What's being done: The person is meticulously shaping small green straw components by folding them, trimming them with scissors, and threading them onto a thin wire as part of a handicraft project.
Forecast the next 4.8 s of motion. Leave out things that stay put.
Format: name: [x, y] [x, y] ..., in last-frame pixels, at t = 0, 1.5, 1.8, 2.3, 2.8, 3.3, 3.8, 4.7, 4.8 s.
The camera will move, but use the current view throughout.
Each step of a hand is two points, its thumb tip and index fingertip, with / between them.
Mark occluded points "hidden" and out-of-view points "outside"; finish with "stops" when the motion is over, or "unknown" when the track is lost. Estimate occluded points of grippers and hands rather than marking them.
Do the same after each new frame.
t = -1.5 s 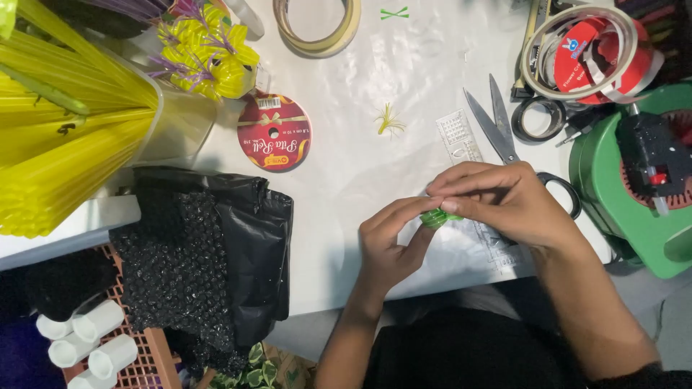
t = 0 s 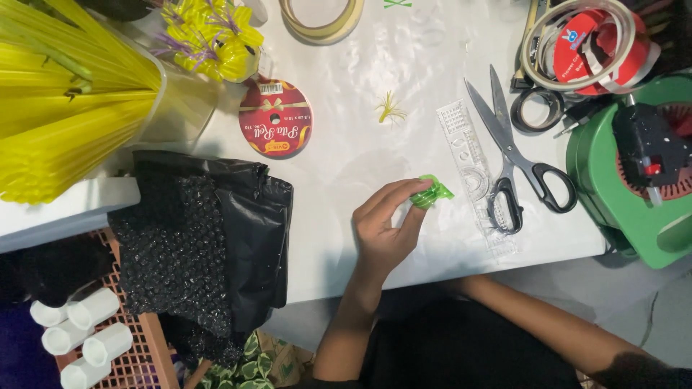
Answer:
green folded straw flower: [430, 192] [397, 176] [399, 177] [404, 178] [418, 190] [423, 201] stops
small green straw piece: hidden [426, 199] [428, 208] [461, 221] [448, 209] hidden hidden hidden hidden
left hand: [428, 196]/[429, 182] [397, 181]/[391, 166] [400, 182]/[393, 166] [403, 186]/[398, 169] [403, 193]/[411, 185] [416, 202]/[416, 196] [422, 201]/[420, 198] [423, 193]/[428, 194] [424, 195]/[430, 194]
right hand: [450, 322]/[446, 316] [430, 201]/[432, 187] [439, 202]/[434, 202] [457, 219]/[466, 223] [454, 220]/[455, 207] [450, 210]/[442, 205] [443, 203]/[442, 203] [441, 193]/[436, 199] [440, 189]/[435, 196]

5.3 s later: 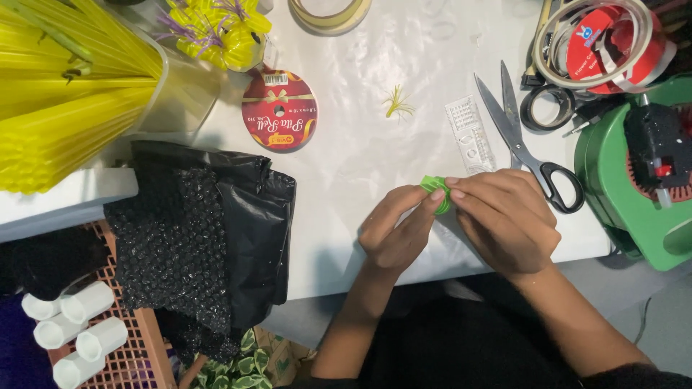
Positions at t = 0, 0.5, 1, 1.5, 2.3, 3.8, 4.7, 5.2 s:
green folded straw flower: [436, 194] [439, 192] [444, 194] [443, 193] [439, 191] [446, 199] [457, 209] [457, 211]
left hand: [434, 188]/[447, 188] [431, 190]/[439, 185] [433, 192]/[443, 184] [419, 192]/[441, 186] [432, 189]/[447, 180] [444, 207]/[420, 173] [449, 215]/[439, 179] [450, 216]/[441, 179]
right hand: [446, 190]/[448, 190] [449, 190]/[443, 196] [455, 188]/[458, 199] [463, 204]/[461, 198] [455, 198]/[449, 204] [463, 196]/[458, 199] [471, 215]/[465, 189] [471, 218]/[460, 193]

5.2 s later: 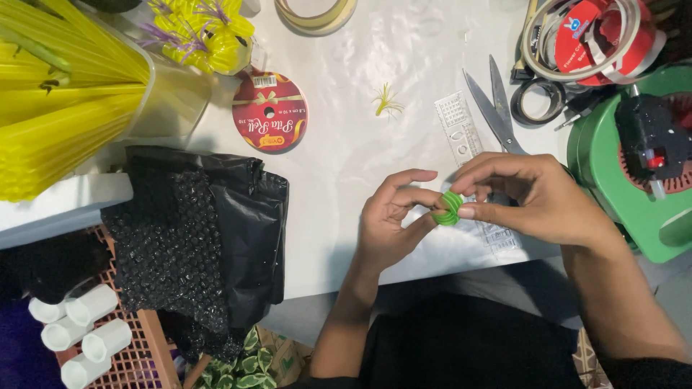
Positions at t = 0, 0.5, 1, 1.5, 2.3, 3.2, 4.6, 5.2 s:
green folded straw flower: [448, 207] [447, 212] [442, 203] [438, 202] [430, 193] [424, 190] [430, 192] [428, 194]
left hand: [441, 213]/[432, 176] [440, 219]/[431, 176] [437, 211]/[420, 171] [432, 208]/[415, 185] [432, 200]/[413, 183] [422, 194]/[400, 180] [430, 196]/[406, 175] [429, 195]/[404, 173]
right hand: [461, 215]/[450, 190] [458, 218]/[442, 194] [465, 205]/[457, 176] [454, 209]/[448, 203] [447, 190]/[445, 190] [442, 186]/[436, 184] [449, 205]/[439, 188] [439, 213]/[433, 188]

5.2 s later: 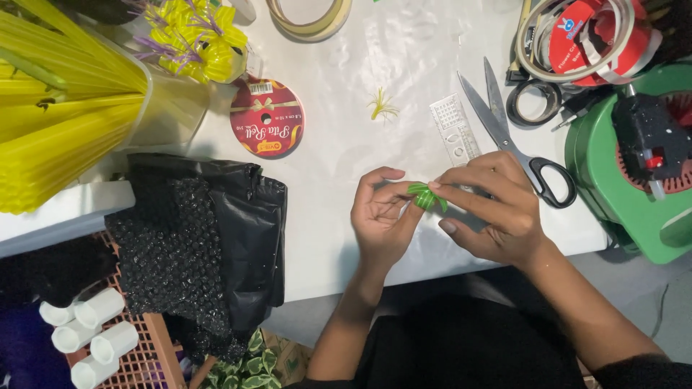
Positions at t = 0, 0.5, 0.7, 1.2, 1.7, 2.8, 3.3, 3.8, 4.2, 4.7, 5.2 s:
green folded straw flower: [425, 197] [443, 192] [450, 188] [467, 201] [473, 204] [455, 230] [458, 232] [455, 240] [466, 258] stops
left hand: [426, 197]/[401, 175] [441, 193]/[419, 168] [440, 203]/[421, 168] [460, 214]/[456, 190] [463, 211]/[459, 197] [455, 234]/[448, 228] [456, 236]/[454, 232] [451, 238]/[452, 235] [458, 251]/[466, 247] [459, 259]/[457, 257] [454, 252]/[464, 245]
right hand: [434, 216]/[429, 191] [440, 195]/[441, 182] [448, 193]/[446, 180] [461, 213]/[452, 202] [468, 215]/[453, 203] [467, 232]/[463, 210] [465, 221]/[469, 213] [509, 252]/[474, 231] [492, 262]/[479, 239] [469, 254]/[449, 242] [462, 247]/[449, 236]

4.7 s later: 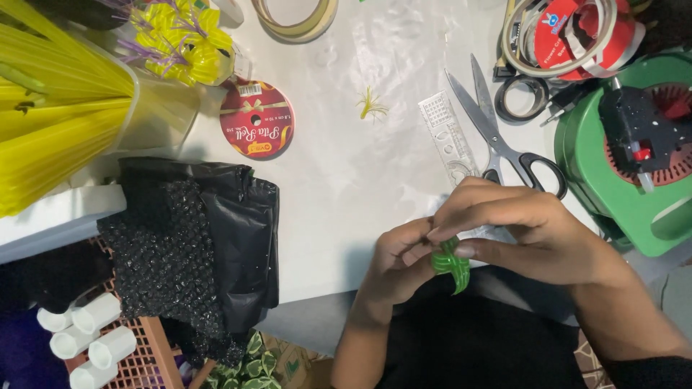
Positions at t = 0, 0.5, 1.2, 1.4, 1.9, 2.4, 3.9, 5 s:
green folded straw flower: [451, 263] [451, 259] [447, 252] [444, 250] [445, 246] [442, 236] [434, 231] [419, 211]
left hand: [448, 257]/[447, 255] [442, 249]/[452, 242] [438, 245]/[447, 237] [438, 243]/[450, 231] [436, 243]/[444, 229] [438, 233]/[438, 224] [434, 229]/[450, 227] [417, 209]/[424, 202]
right hand: [454, 251]/[434, 239] [448, 244]/[434, 233] [449, 231]/[435, 224] [446, 230]/[431, 223] [445, 228]/[432, 213] [449, 215]/[436, 202] [451, 238]/[441, 232] [448, 259]/[435, 206]

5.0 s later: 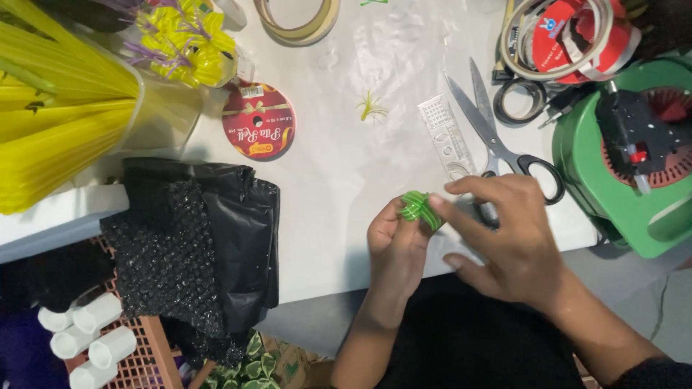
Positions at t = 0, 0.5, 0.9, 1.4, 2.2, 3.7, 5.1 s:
green folded straw flower: [418, 209] [423, 209] [415, 201] [414, 196] [391, 82] [414, 106] [412, 117]
left hand: [417, 207]/[424, 200] [422, 208]/[433, 202] [414, 206]/[421, 190] [409, 196]/[420, 184] [387, 96]/[359, 67] [403, 119]/[377, 93] [405, 123]/[381, 101]
right hand: [448, 255]/[435, 202] [424, 256]/[428, 206] [433, 248]/[421, 198] [423, 209]/[434, 170] [395, 107]/[409, 84] [421, 109]/[415, 104] [410, 121]/[407, 123]

